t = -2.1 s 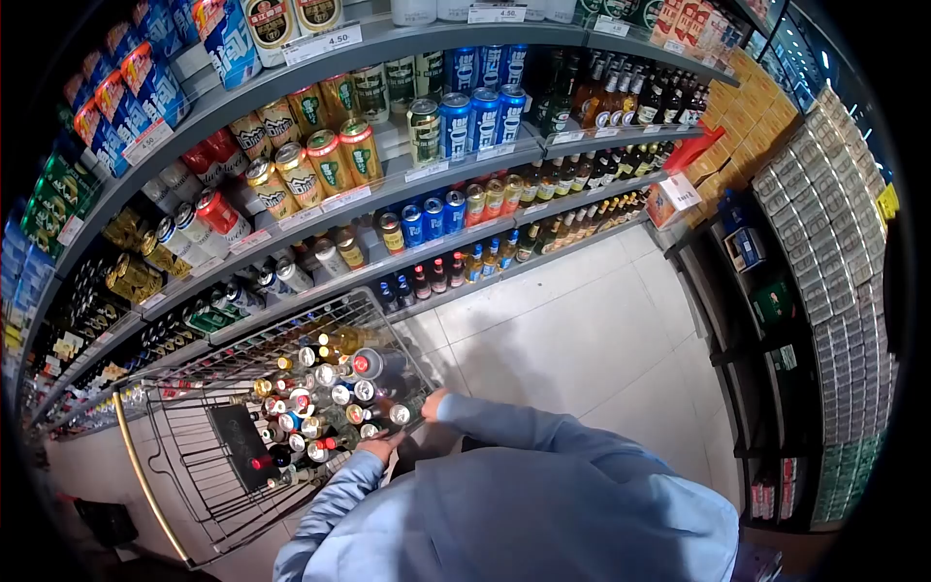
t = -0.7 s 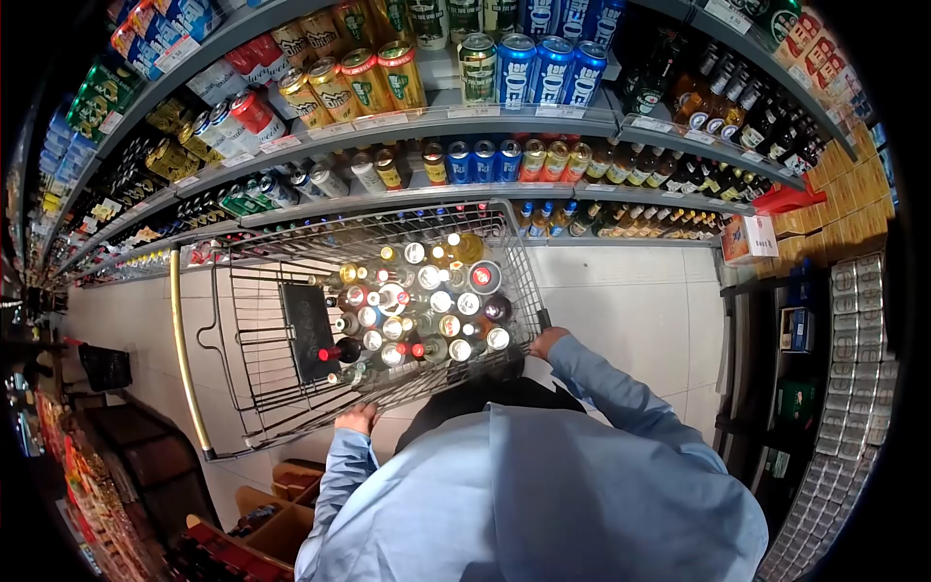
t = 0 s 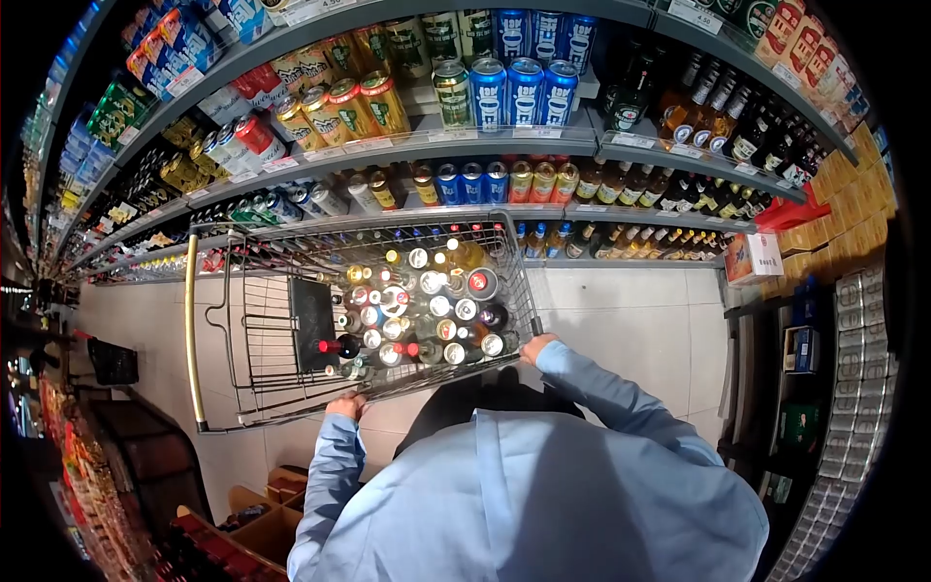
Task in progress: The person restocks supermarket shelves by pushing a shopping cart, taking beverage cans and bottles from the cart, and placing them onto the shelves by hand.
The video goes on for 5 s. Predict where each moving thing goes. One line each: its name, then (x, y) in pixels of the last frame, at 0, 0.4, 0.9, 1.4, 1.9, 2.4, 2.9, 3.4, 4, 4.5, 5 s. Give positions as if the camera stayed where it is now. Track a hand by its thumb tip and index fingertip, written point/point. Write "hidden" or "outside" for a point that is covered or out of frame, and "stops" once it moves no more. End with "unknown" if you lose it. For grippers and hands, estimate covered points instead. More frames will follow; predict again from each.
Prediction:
metal shopping cart with yellow handle: (371, 317) (365, 314) (354, 304) stops
green Tsingtao beer can: (492, 345) (492, 345) (492, 345) (492, 345) (473, 345) (474, 343) (467, 303) (476, 264) (496, 306) (575, 293) (673, 263)
left hand: (368, 406)/(364, 400) (372, 401)/(368, 394) (389, 381)/(388, 365) (474, 355)/(474, 328) (472, 356)/(473, 326) (475, 363)/(481, 337) (478, 348)/(468, 297) (473, 318)/(458, 247) (469, 352)/(505, 333) (551, 339)/(565, 315) (642, 311)/(642, 287)
right hand: (521, 360)/(526, 358) (526, 357)/(531, 355) (510, 322)/(514, 322) (496, 358)/(486, 329) (487, 340)/(489, 333) (485, 350)/(488, 324) (482, 312)/(483, 283) (530, 244)/(501, 222) (552, 261)/(516, 223) (621, 244)/(557, 241) (689, 218)/(635, 213)

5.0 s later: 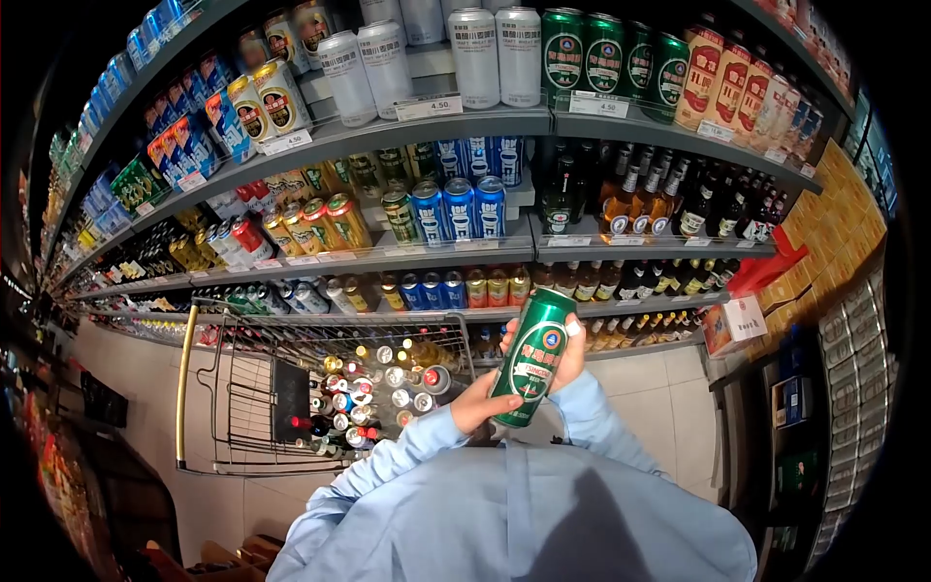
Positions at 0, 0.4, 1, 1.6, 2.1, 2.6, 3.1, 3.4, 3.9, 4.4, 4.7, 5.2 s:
green Tsingtao beer can: (532, 356) (559, 346) (581, 271) (675, 73) (656, 45) (642, 58) (639, 61) (636, 63) stops
left hand: (518, 400)/(533, 379) (555, 383)/(562, 367) (578, 323)/(576, 277) (658, 129)/(639, 74) (646, 116)/(646, 93) (647, 120)/(654, 92) (649, 122)/(654, 89) (652, 124)/(651, 89) (652, 133)/(654, 99) (472, 375)/(469, 373) (470, 399)/(462, 390) (383, 458)/(379, 441)
right hand: (572, 312)/(519, 315) (602, 299)/(552, 300) (619, 247)/(614, 194) (678, 61)/(695, 21) (649, 38)/(665, 7) (638, 52)/(655, 23) (643, 33)/(647, 25) (632, 23)/(633, 24) (633, 24)/(632, 21) (608, 255)/(603, 253) (546, 324)/(544, 325) (469, 386)/(475, 386)

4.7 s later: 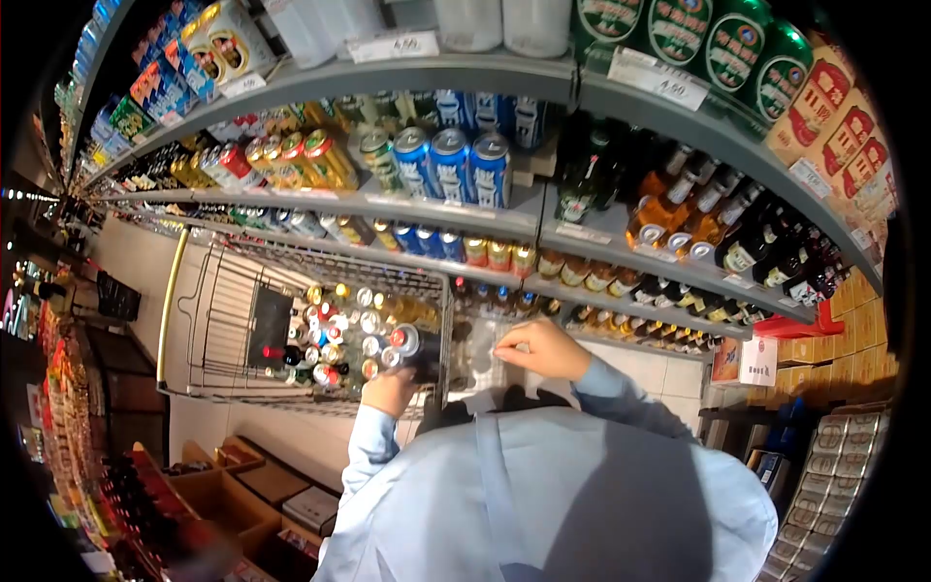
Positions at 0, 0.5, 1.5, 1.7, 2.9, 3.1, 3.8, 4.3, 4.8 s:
brown beer bottle with purple cap: (417, 365) (417, 365) (405, 375) (405, 377) (370, 377) (420, 402) (682, 459) (736, 414) (769, 337)
left hand: (415, 388)/(411, 374) (332, 411)/(333, 393) (339, 400)/(350, 386) (378, 385)/(386, 362) (334, 419)/(378, 397) (381, 447)/(422, 418) (648, 497)/(675, 473) (712, 437)/(719, 444) (757, 349)/(763, 347)
right hand: (500, 354)/(502, 351) (418, 374)/(426, 374) (397, 375)/(403, 362) (400, 377)/(407, 369) (333, 356)/(346, 330) (391, 395)/(399, 370) (784, 442)/(762, 404) (796, 402)/(797, 372) (812, 321)/(810, 298)

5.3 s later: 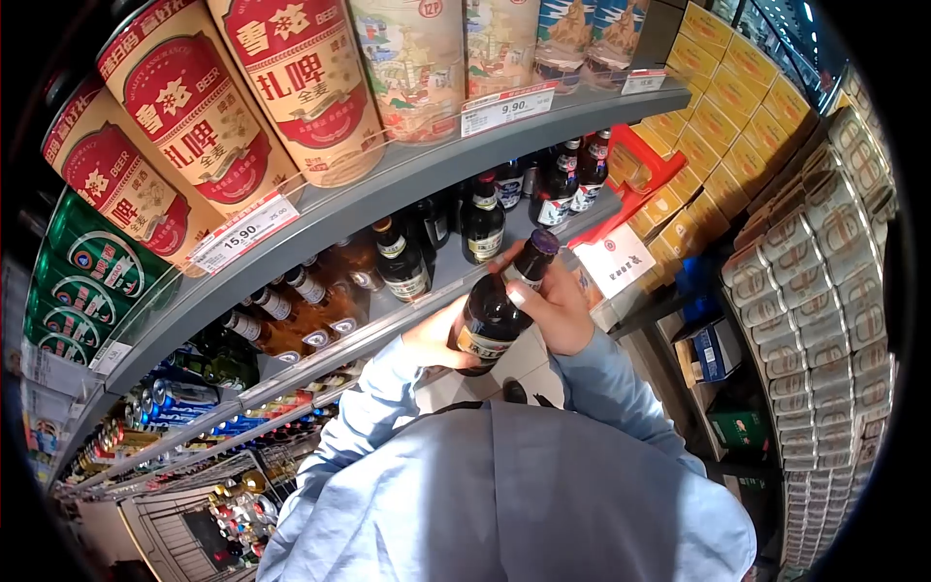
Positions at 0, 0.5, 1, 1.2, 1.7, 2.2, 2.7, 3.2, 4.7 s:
brown beer bottle with purple cap: (498, 310) (475, 247) (449, 240) (444, 239) (446, 237) (444, 234) (443, 235) (435, 241) (435, 241)
left hand: (479, 365)/(499, 294) (488, 279)/(447, 238) (463, 275)/(423, 253) (457, 276)/(423, 254) (458, 279)/(429, 255) (463, 281)/(432, 255) (466, 288)/(434, 256) (463, 380)/(461, 374) (302, 561)/(290, 553)
right hand: (513, 288)/(508, 255) (488, 244)/(485, 212) (444, 234)/(440, 209) (433, 229)/(430, 208) (428, 225)/(426, 206) (428, 228)/(429, 190) (448, 236)/(448, 193) (487, 326)/(471, 305) (292, 540)/(285, 532)

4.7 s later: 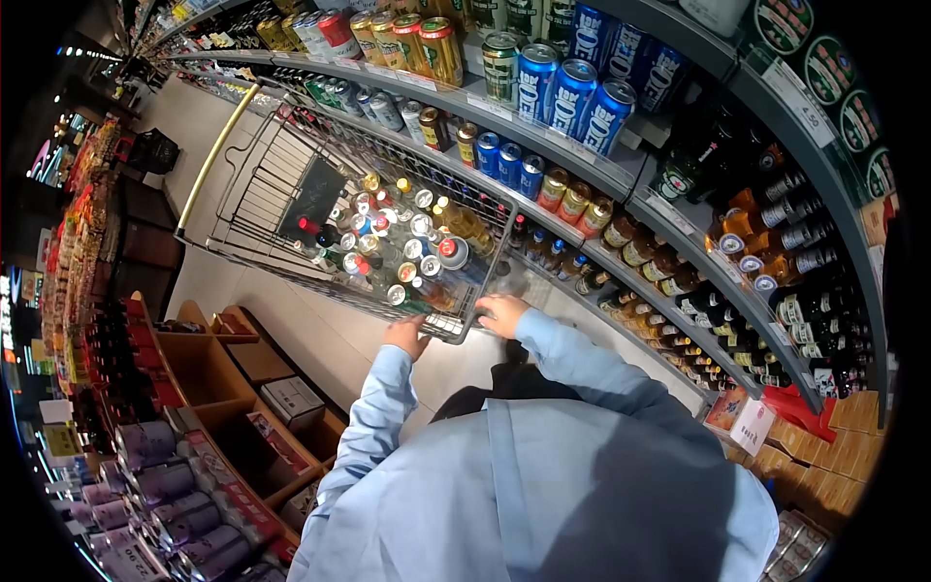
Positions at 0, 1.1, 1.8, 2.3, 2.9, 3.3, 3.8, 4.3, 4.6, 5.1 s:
metal shopping cart with yellow handle: (356, 226) (334, 217) (347, 225) (360, 236) (372, 237) stops
large blue beer can with red cap: (452, 253) (452, 253) (452, 253) (452, 253) (452, 253) (452, 279) (456, 273) (456, 268) (449, 261) (314, 214)
left hand: (429, 338)/(424, 317) (306, 293)/(305, 288) (309, 303)/(310, 297) (317, 313)/(318, 308) (324, 319)/(325, 313) (321, 316)/(323, 312) (320, 316)/(323, 312) (317, 315)/(322, 310) (328, 319)/(334, 297) (385, 316)/(431, 246)
right hand: (480, 322)/(477, 306) (436, 340)/(447, 342) (443, 354)/(451, 354) (453, 372)/(462, 371) (476, 341)/(493, 333) (469, 310)/(493, 278) (467, 298)/(500, 277) (465, 292)/(493, 274) (463, 287)/(497, 275) (392, 269)/(448, 209)

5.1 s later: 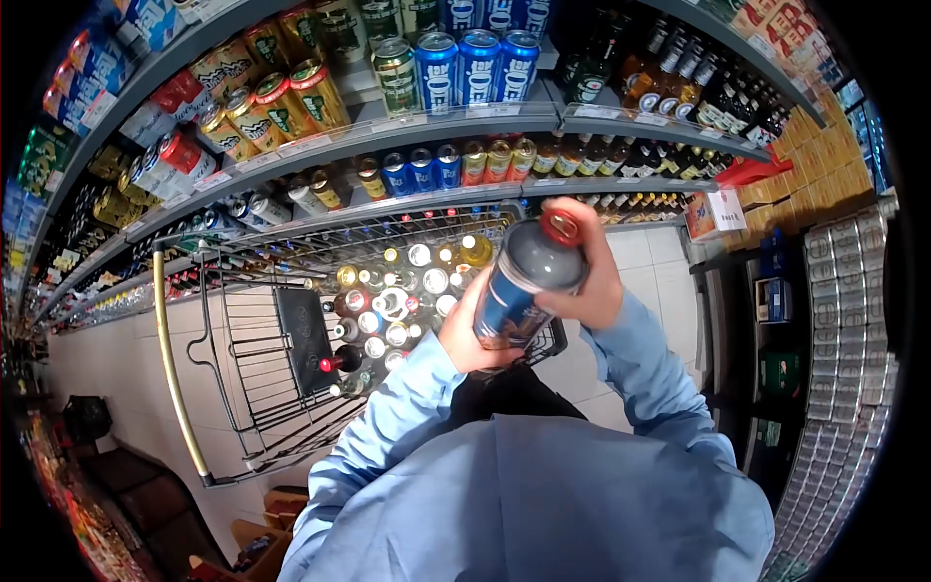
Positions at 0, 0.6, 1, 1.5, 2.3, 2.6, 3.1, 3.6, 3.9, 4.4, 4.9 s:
large blue beer can with red cap: (524, 287) hidden (880, 283) hidden hidden hidden hidden (840, 91) stops
left hand: (517, 356)/(496, 266) (686, 316)/(667, 259) (759, 251)/(759, 248) (782, 216)/(784, 228) (817, 171)/(811, 142) (836, 163)/(830, 126) unknown
right hand: (535, 299)/(556, 205) (722, 249)/(700, 205) (791, 242)/(777, 218) (815, 219)/(804, 203) (827, 153)/(820, 138) (843, 148)/(837, 131) unknown

